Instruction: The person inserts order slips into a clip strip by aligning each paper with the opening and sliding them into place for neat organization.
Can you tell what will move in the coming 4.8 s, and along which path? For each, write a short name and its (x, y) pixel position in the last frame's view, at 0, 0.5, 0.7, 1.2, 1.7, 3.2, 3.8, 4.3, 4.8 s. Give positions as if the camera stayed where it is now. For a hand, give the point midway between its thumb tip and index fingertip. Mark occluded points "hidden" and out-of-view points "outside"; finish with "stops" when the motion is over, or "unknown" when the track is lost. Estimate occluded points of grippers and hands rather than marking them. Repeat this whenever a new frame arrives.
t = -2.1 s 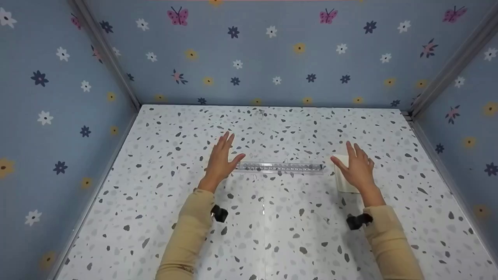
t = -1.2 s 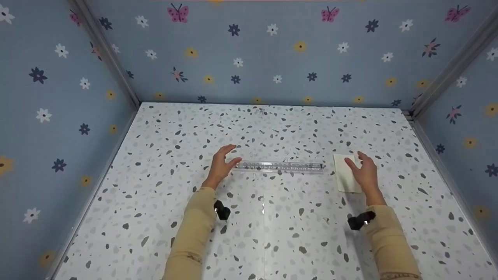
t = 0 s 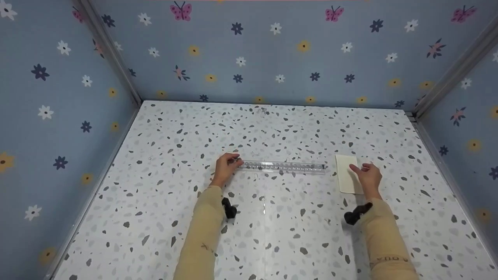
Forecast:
cream paper order slip: (349, 173) (348, 174) (348, 174) (349, 174) (349, 174) (352, 177) (350, 178) (345, 183) (342, 186)
right hand: (352, 162) (350, 164) (349, 165) (349, 166) (349, 166) (354, 165) (352, 166) (347, 170) (343, 172)

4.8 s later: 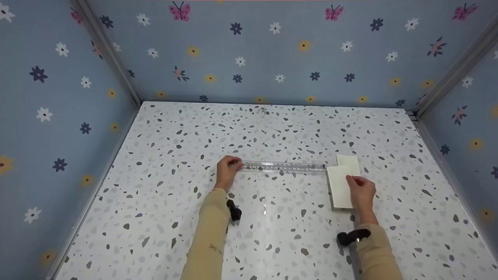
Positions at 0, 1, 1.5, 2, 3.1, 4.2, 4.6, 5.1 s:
cream paper order slip: (342, 186) (340, 190) (334, 190) (328, 189) (321, 187) (316, 187) (315, 186) (312, 185)
right hand: (344, 172) (342, 178) (335, 177) (329, 176) (322, 173) (316, 172) (315, 173) (311, 173)

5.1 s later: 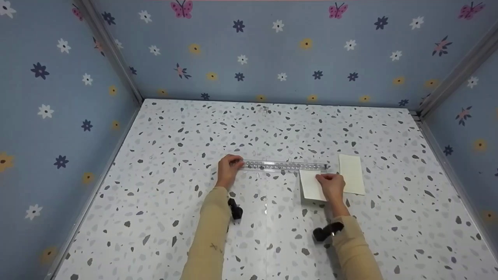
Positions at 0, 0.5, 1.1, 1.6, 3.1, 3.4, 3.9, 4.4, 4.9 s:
cream paper order slip: (314, 185) (312, 185) (309, 185) (307, 184) (299, 184) (298, 184) (296, 183) (292, 183) (292, 182)
right hand: (313, 173) (311, 173) (308, 172) (307, 172) (298, 171) (298, 171) (296, 171) stops

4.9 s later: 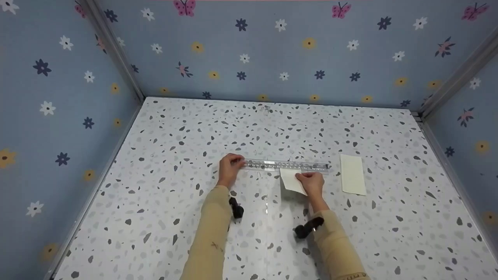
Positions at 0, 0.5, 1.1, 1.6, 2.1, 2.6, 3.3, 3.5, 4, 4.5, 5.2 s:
cream paper order slip: (293, 181) (291, 180) (289, 180) (286, 180) (284, 180) (282, 180) (277, 180) (276, 180) (273, 179) (270, 179) (265, 178)
right hand: (293, 172) (293, 172) (291, 172) (289, 171) (286, 171) (283, 169) (279, 170) (278, 170) (275, 169) (272, 169) (266, 170)

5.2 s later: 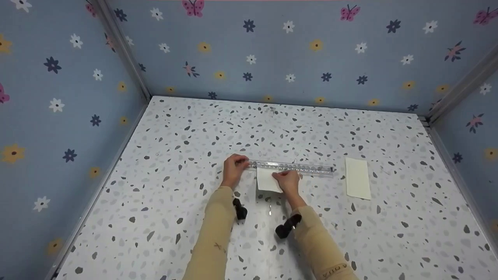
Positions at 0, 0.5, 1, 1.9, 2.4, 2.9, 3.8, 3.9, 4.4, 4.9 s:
cream paper order slip: (269, 180) (266, 179) (263, 180) (258, 180) (256, 180) (255, 180) (253, 183) stops
right hand: (270, 171) (267, 170) (264, 170) (259, 170) (257, 169) (257, 169) (259, 171) (260, 171) (267, 174) (279, 171)

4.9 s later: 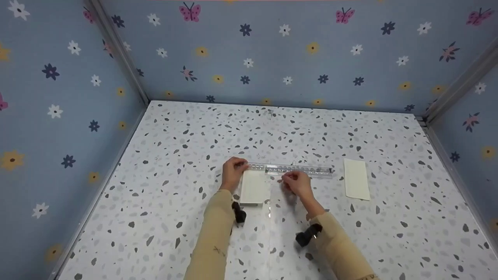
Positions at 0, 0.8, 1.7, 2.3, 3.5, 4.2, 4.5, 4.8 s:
right hand: (278, 173) (306, 168) (337, 167) (351, 163) (356, 165) stops

